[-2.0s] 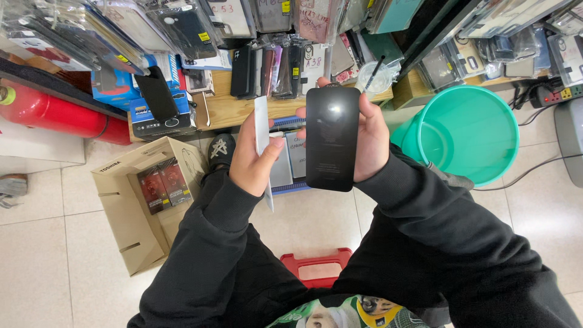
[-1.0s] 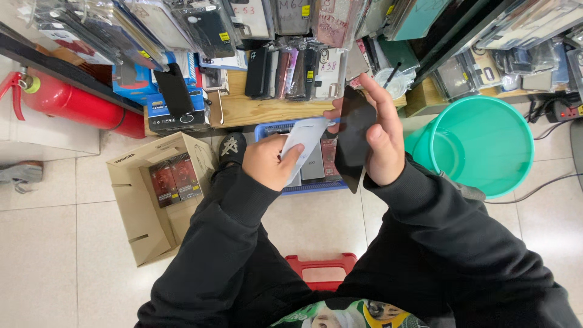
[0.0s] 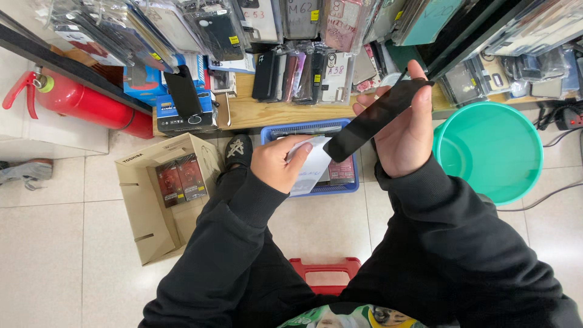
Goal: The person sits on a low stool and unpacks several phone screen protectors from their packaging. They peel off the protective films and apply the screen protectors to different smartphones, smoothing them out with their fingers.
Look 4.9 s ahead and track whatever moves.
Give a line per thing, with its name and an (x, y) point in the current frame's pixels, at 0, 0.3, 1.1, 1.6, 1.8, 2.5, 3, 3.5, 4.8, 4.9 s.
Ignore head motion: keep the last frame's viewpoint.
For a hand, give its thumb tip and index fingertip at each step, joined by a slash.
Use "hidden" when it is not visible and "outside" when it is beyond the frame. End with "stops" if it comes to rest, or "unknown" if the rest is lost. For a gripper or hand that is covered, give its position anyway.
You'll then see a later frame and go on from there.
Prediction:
black screen protector: (375, 118) (373, 118) (358, 124) (348, 128) (343, 131) (340, 137) (317, 130) hidden hidden hidden
white paper sleeve with faint blue handwriting: (310, 166) (309, 157) (306, 154) (305, 155) (306, 157) (312, 157) (302, 176) (304, 178) (294, 153) (300, 156)
left hand: (307, 143)/(313, 139) (309, 144)/(313, 145) (308, 150)/(314, 146) (311, 150)/(316, 148) (315, 152)/(319, 148) (317, 153)/(322, 148) (301, 139)/(301, 137) (298, 132)/(298, 129) (281, 126)/(282, 137) (288, 130)/(285, 145)
right hand: (426, 89)/(412, 66) (429, 88)/(406, 67) (411, 89)/(397, 81) (397, 92)/(392, 83) (388, 94)/(392, 83) (372, 103)/(394, 82) (317, 149)/(328, 102) (312, 158)/(310, 132) (290, 198)/(292, 202) (288, 183)/(286, 179)

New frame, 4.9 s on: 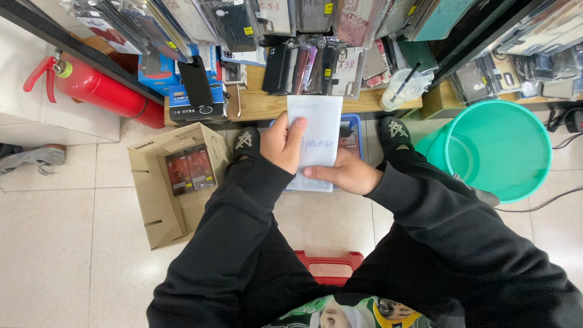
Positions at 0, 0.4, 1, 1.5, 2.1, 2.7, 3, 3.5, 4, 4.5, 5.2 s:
white paper sleeve with faint blue handwriting: (312, 143) (326, 154) (308, 150) (296, 133) (295, 156) (300, 156) stops
white paper sleeve marked CNT 13PROMAX 100: (323, 154) (323, 154) (323, 154) (323, 154) (323, 154) (323, 154) (323, 154) (324, 143) (321, 99) (336, 82) (364, 44)
left hand: (301, 117)/(297, 133) (325, 136)/(306, 143) (305, 109)/(300, 127) (258, 86)/(262, 83) (259, 93)/(258, 86) (271, 92)/(271, 90) (275, 94)/(275, 91) (275, 99)/(275, 95) (285, 91)/(274, 82) (279, 50)/(340, 62) (293, 89)/(365, 96)
right hand: (299, 169)/(297, 166) (340, 121)/(336, 134) (331, 124)/(327, 131) (315, 133)/(323, 145) (311, 165)/(314, 170) (319, 159)/(331, 154) (313, 169)/(336, 155) (330, 159)/(336, 152) (315, 110)/(314, 106) (316, 139)/(315, 150) (325, 151)/(326, 159)

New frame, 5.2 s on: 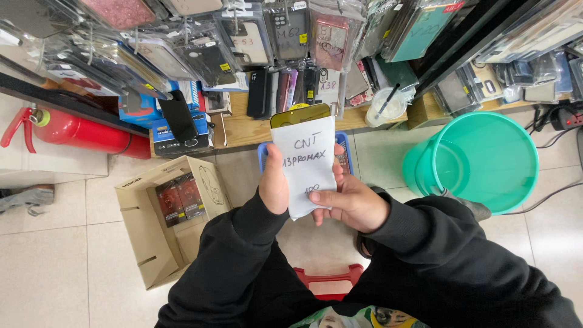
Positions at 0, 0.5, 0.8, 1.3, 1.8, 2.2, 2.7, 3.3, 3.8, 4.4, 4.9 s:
white paper sleeve marked CNT 13PROMAX 100: (307, 167) (294, 189) (295, 191) (303, 204) (358, 253) (349, 251) (328, 279) (312, 259) (313, 264) (314, 268) (305, 268)
yellow printed screen protector with blue-gray back: (301, 115) (277, 122) (279, 118) (289, 132) (370, 171) (377, 159) (326, 214) (307, 199) (275, 181) (315, 210) (278, 184)
left hand: (266, 143)/(339, 142) (249, 152)/(313, 142) (250, 154)/(323, 150) (268, 164)/(318, 155) (331, 202)/(390, 230) (323, 198)/(383, 226) (299, 179)/(348, 173) (268, 167)/(307, 151) (239, 157)/(278, 139) (257, 162)/(311, 148) (243, 154)/(297, 152)
right hand: (306, 195)/(308, 201) (308, 224)/(307, 228) (309, 216)/(307, 221) (347, 161)/(330, 153) (411, 125)/(345, 123) (435, 98)/(378, 97) (347, 142)/(303, 149) (327, 216)/(293, 176) (303, 281)/(270, 246) (345, 197)/(316, 153) (299, 290)/(260, 254)

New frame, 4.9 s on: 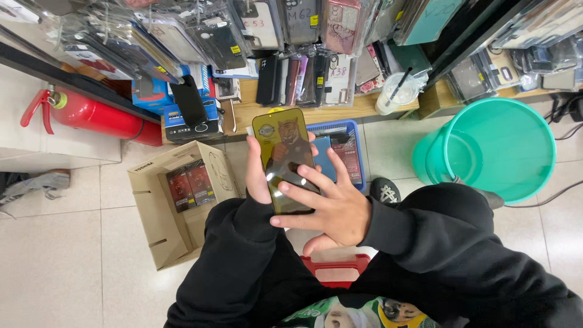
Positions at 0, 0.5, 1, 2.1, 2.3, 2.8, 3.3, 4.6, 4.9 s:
white paper sleeve marked CNT 13PROMAX 100: (313, 240) (305, 240) (311, 230) (313, 237) (312, 235) (320, 228) (341, 214) (293, 192) (266, 181)
yellow printed screen protector with blue-gray back: (287, 162) (320, 186) (309, 175) (324, 189) (321, 187) (315, 177) (314, 189) (260, 149) (269, 154)
left hand: (253, 132)/(307, 130) (272, 148)/(326, 142) (274, 146)/(321, 136) (253, 147)/(287, 140) (259, 150)/(290, 142) (292, 136)/(330, 122) (293, 153)/(321, 142) (214, 128)/(235, 97) (225, 134)/(242, 103)
right hand: (307, 261)/(269, 225) (332, 199)/(304, 154) (337, 200)/(315, 143) (332, 190)/(311, 142) (333, 183)/(315, 132) (336, 174)/(331, 113) (349, 200)/(330, 134) (322, 251)/(289, 210) (315, 246)/(286, 208)

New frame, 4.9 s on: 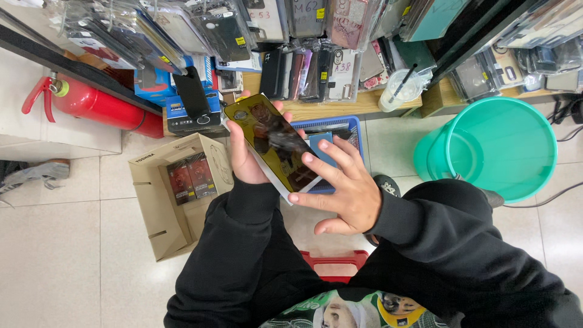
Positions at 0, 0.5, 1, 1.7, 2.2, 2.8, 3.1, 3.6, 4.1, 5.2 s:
white paper sleeve marked CNT 13PROMAX 100: (269, 173) (290, 189) (263, 166) (304, 187) (317, 184) (317, 162) (314, 149) (315, 151) (298, 150) (311, 152)
yellow printed screen protector with blue-gray back: (272, 146) (260, 147) (272, 152) (320, 185) (334, 188) (331, 169) (330, 152) (334, 154) (370, 148) (369, 144)
left hand: (228, 124)/(247, 94) (211, 124)/(244, 92) (247, 136)/(244, 100) (312, 194)/(311, 130) (344, 207)/(333, 138) (349, 186)/(319, 119) (348, 163)/(309, 104) (351, 172)/(314, 107) (291, 125)/(311, 121) (319, 136)/(308, 144)
right hand: (318, 237)/(289, 199) (332, 223)/(306, 178) (323, 248)/(292, 213) (352, 239)/(318, 202) (366, 217)/(330, 175) (365, 152)/(333, 130) (347, 155)/(331, 115) (336, 165)/(325, 113) (424, 107)/(348, 101) (410, 116)/(358, 87)

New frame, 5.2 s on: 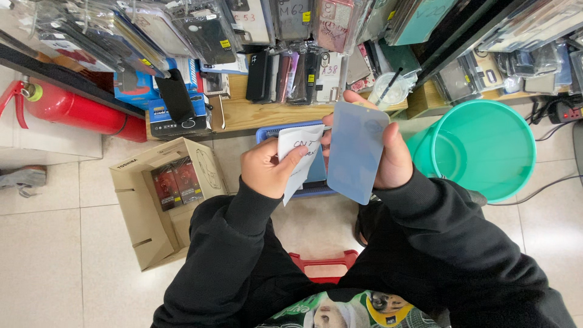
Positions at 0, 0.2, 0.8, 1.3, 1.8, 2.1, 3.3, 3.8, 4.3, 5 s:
white paper sleeve marked CNT 13PROMAX 100: (299, 159) (302, 150) (303, 172) (301, 149) (303, 150) (312, 150) (289, 172) (294, 162) (315, 176) (303, 174)
yellow printed screen protector with blue-gray back: (356, 152) (369, 149) (369, 154) (368, 146) (367, 118) (358, 125) hidden hidden hidden hidden
left hand: (307, 144)/(296, 152) (308, 149)/(298, 155) (306, 153)/(301, 147) (303, 152)/(292, 156) (287, 147)/(298, 150) (298, 150)/(307, 150) (256, 133)/(267, 157) (270, 136)/(274, 150) (302, 151)/(295, 165) (293, 143)/(289, 158)
right hand: (396, 126)/(344, 95) (418, 112)/(355, 86) (421, 122)/(356, 94) (427, 112)/(381, 70) (418, 97)/(401, 76) (388, 115)/(390, 85) (291, 215)/(293, 222) (290, 201)/(292, 214) (329, 142)/(323, 157) (306, 162)/(307, 174)

